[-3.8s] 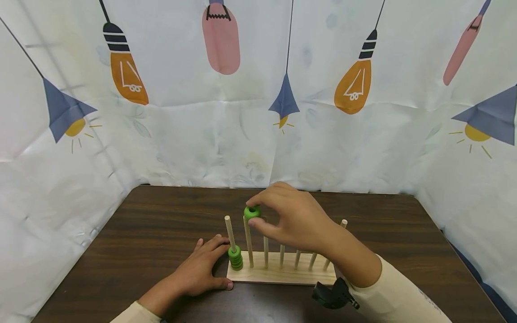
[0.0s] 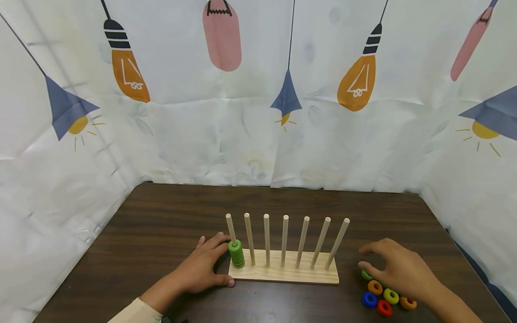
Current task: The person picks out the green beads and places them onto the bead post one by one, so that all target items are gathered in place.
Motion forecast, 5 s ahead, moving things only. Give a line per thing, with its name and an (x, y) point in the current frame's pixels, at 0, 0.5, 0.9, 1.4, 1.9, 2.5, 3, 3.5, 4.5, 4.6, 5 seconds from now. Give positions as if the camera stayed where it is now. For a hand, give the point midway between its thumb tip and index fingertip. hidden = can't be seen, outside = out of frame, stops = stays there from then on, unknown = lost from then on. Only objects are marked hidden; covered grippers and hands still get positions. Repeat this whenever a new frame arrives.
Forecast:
green wooden bead: (366, 275) (367, 274) (368, 272) (366, 269) (363, 255) (364, 238) (366, 225) (365, 217) (349, 215) (347, 215) (338, 215)
right hand: (353, 265) (355, 279) (359, 280) (356, 277) (354, 262) (356, 245) (358, 230) (356, 222) (336, 220) (334, 221) (326, 220)

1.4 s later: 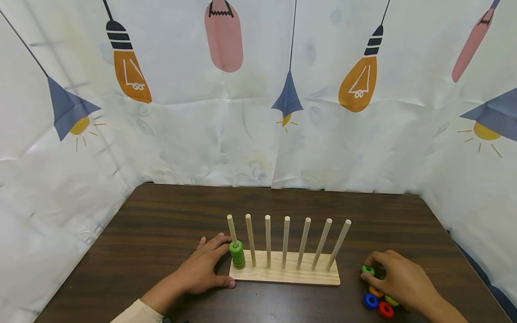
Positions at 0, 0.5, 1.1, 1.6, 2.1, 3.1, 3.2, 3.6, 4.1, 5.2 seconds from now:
green wooden bead: (368, 270) (365, 257) (366, 239) (368, 226) (366, 218) (351, 216) (349, 216) (339, 216) (328, 216) (307, 216)
right hand: (357, 278) (355, 263) (357, 246) (359, 231) (357, 223) (337, 221) (336, 222) (327, 221) (316, 221) (295, 221)

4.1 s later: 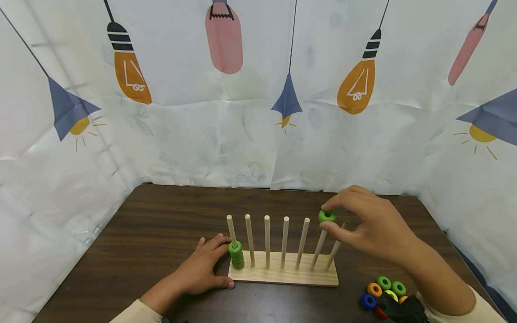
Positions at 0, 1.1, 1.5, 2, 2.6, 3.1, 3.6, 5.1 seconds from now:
green wooden bead: (327, 216) (307, 216) (299, 216) (289, 216) (276, 215) (266, 213) (253, 213) (229, 231)
right hand: (315, 221) (295, 221) (288, 221) (278, 221) (263, 222) (254, 219) (241, 218) (215, 220)

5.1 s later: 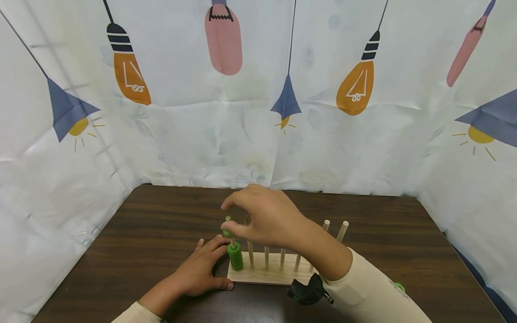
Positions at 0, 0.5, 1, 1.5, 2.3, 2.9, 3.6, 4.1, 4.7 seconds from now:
green wooden bead: (228, 232) (233, 242) stops
green wooden bead: (381, 282) (381, 282) (381, 282) (381, 282) (381, 282) (381, 281) (380, 270) (372, 257) (368, 239)
right hand: (214, 221) (256, 214) (311, 211) (356, 225) (373, 281) (373, 289) (372, 279) (364, 265) (361, 246)

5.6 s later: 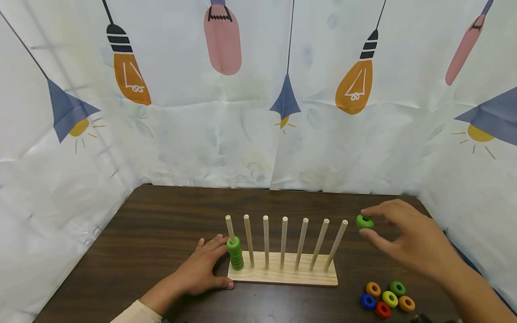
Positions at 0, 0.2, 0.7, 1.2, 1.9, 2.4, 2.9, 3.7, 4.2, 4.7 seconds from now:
green wooden bead: (364, 222) (363, 217) (357, 215) (344, 216) (325, 217) (315, 218) (307, 217) (292, 215) (285, 214) (274, 215)
right hand: (356, 228) (354, 223) (347, 220) (335, 221) (315, 222) (304, 221) (298, 222) (282, 220) (274, 219) (262, 220)

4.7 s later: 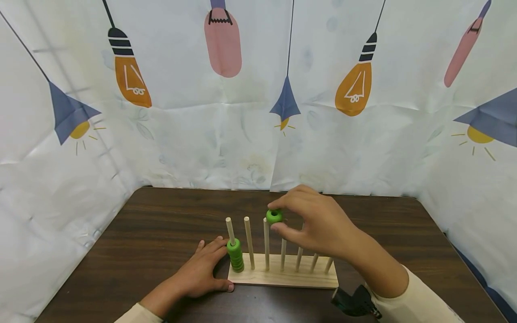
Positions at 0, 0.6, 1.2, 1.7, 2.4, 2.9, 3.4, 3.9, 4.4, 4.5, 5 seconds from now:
green wooden bead: (275, 216) (265, 215) (253, 214) (244, 213) (227, 216) (233, 238) stops
right hand: (262, 221) (252, 220) (241, 218) (231, 218) (214, 221) (222, 218) (278, 212) (324, 214) (360, 239) (364, 247) (384, 286)

